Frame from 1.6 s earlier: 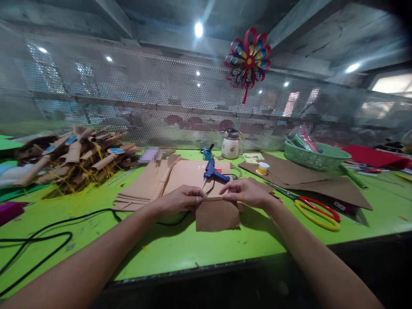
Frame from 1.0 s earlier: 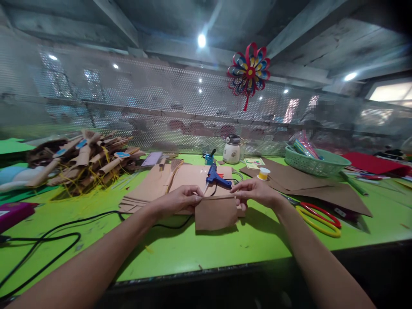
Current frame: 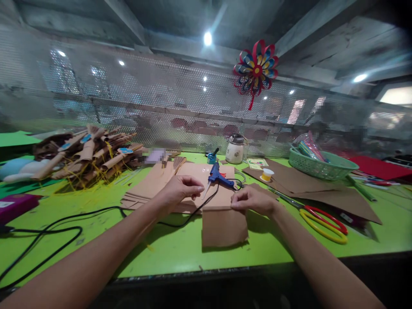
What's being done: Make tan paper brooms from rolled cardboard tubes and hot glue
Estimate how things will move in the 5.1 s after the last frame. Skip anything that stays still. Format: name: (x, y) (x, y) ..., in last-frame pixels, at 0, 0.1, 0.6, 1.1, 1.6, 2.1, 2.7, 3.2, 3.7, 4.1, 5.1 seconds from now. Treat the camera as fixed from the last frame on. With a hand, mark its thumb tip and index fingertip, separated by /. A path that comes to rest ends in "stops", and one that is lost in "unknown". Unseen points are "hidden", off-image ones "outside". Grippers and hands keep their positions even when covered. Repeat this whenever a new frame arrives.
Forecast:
small brown paper sheet with rolled edge: (224, 227) (222, 233) (221, 233) (221, 233) (221, 233) (220, 234) (217, 232) (217, 238) (219, 244) (222, 236) (222, 245)
left hand: (205, 190)/(202, 189) (205, 190)/(203, 189) (208, 192)/(206, 188) (206, 190)/(207, 188) (204, 189)/(200, 190) (207, 190)/(207, 191) (202, 213)/(206, 212) (208, 222)/(208, 220) (209, 227)/(206, 225) (207, 213)/(208, 218) (214, 225)/(214, 226)
right hand: (234, 208)/(238, 212) (232, 213)/(237, 218) (226, 198)/(233, 207) unknown

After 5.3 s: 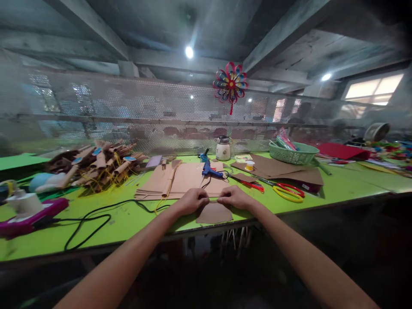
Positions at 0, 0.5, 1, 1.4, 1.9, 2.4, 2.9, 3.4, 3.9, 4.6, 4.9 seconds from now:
small brown paper sheet with rolled edge: (214, 213) (218, 204) (219, 208) (212, 216) (212, 214) (213, 213) (213, 211) (212, 212) (212, 212) stops
left hand: (209, 200)/(208, 203) (212, 192)/(212, 197) (207, 181)/(209, 189) (207, 202)/(207, 205) (206, 202)/(207, 205) (207, 203)/(208, 206) (202, 203)/(202, 208) (198, 205)/(199, 209) (199, 208)/(198, 211) (214, 198)/(208, 203) (212, 203)/(207, 204)
right hand: (218, 201)/(221, 203) (222, 193)/(215, 189) (217, 197)/(221, 200) (212, 203)/(213, 205) (214, 203)/(215, 204) (217, 203)/(217, 206) (223, 202)/(223, 205) (224, 205)/(225, 207) (223, 208)/(224, 207) (225, 210)/(225, 209) (225, 206)/(224, 207)

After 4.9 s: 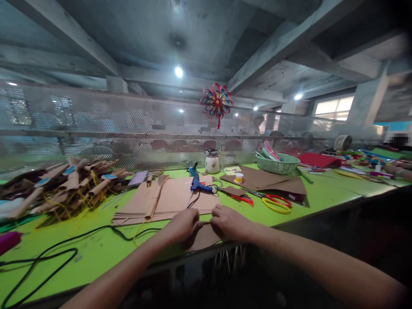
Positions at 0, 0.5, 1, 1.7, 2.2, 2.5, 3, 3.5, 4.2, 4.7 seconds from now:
small brown paper sheet with rolled edge: (205, 235) (203, 231) (197, 233) (203, 237) (203, 236) (204, 232) (203, 232) (205, 229) (208, 227) (210, 229)
left hand: (201, 224)/(196, 225) (194, 219)/(195, 223) (202, 217)/(190, 226) (204, 220)/(195, 230) (203, 222)/(198, 231) (203, 220)/(197, 230) stops
right hand: (215, 226)/(214, 227) (208, 218)/(204, 219) (205, 218)/(207, 221) (205, 222)/(207, 226) (204, 222)/(211, 225) (205, 217)/(210, 221) (204, 217)/(212, 223) (208, 215)/(214, 217) (217, 213)/(220, 213) (220, 214)/(222, 216)

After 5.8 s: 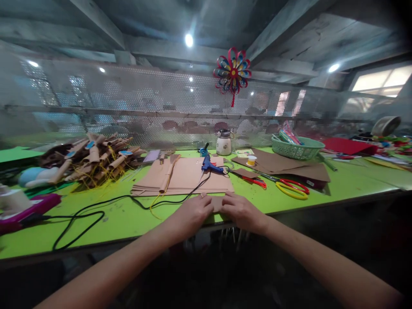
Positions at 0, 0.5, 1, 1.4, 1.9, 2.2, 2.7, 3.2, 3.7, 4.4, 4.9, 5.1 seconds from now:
left hand: (210, 213)/(210, 215) (207, 211)/(207, 213) (204, 209)/(202, 212) (205, 209)/(202, 211) (204, 210)/(203, 210) (203, 210)/(202, 211) (206, 212)/(213, 212) (204, 212)/(216, 214) (205, 213)/(215, 215) (210, 219)/(213, 218) (214, 223)/(214, 218) (212, 224)/(213, 219)
right hand: (224, 210)/(222, 217) (224, 209)/(222, 212) (225, 209)/(222, 210) (225, 208)/(223, 210) (225, 208)/(223, 209) (225, 208)/(224, 209) (224, 208)/(226, 212) (224, 207)/(216, 210) (227, 207)/(219, 213) (233, 221)/(223, 216) (236, 224)/(225, 218) (235, 224)/(221, 214)

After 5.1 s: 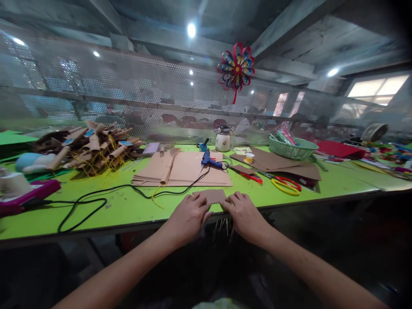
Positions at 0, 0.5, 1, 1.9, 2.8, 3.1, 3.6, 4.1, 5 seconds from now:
small brown paper sheet with rolled edge: (214, 197) (213, 196) (212, 197) (214, 197) (211, 204) (212, 204) (210, 204) stops
left hand: (212, 212)/(212, 209) (211, 212)/(212, 208) (203, 211)/(205, 208) (205, 203)/(203, 207) (205, 195)/(205, 197) (207, 198)/(207, 198) (204, 195)/(201, 200) (199, 196)/(196, 199) (199, 188)/(201, 192)
right hand: (233, 213)/(219, 205) (230, 212)/(217, 203) (234, 210)/(224, 204) (225, 203)/(224, 206) (218, 196)/(216, 197) (218, 197)/(215, 199) (217, 199)/(219, 200) (222, 199)/(222, 201) (224, 201)/(223, 203)

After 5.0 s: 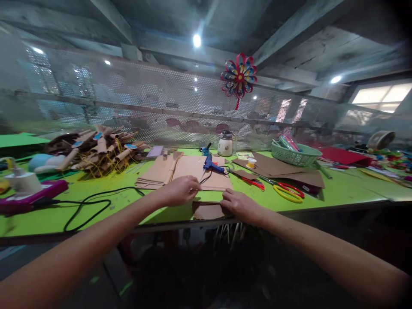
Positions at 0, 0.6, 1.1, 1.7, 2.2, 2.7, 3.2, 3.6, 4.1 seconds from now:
small brown paper sheet with rolled edge: (209, 210) (213, 211) (214, 210) (213, 211) (212, 212) (211, 211) (215, 181) (214, 203) (216, 202)
left hand: (201, 193)/(203, 197) (215, 200)/(206, 207) (211, 203)/(210, 207) (207, 204)/(206, 208) (206, 205)/(202, 210) (203, 206)/(201, 213) (199, 189)/(205, 191) (201, 207)/(206, 208) (209, 205)/(208, 209)
right hand: (225, 207)/(224, 209) (225, 204)/(221, 205) (221, 202)/(222, 204) (219, 203)/(217, 206) (218, 204)/(217, 206) (221, 203)/(220, 206) (226, 188)/(223, 193) (224, 206)/(223, 212) (222, 205)/(220, 209)

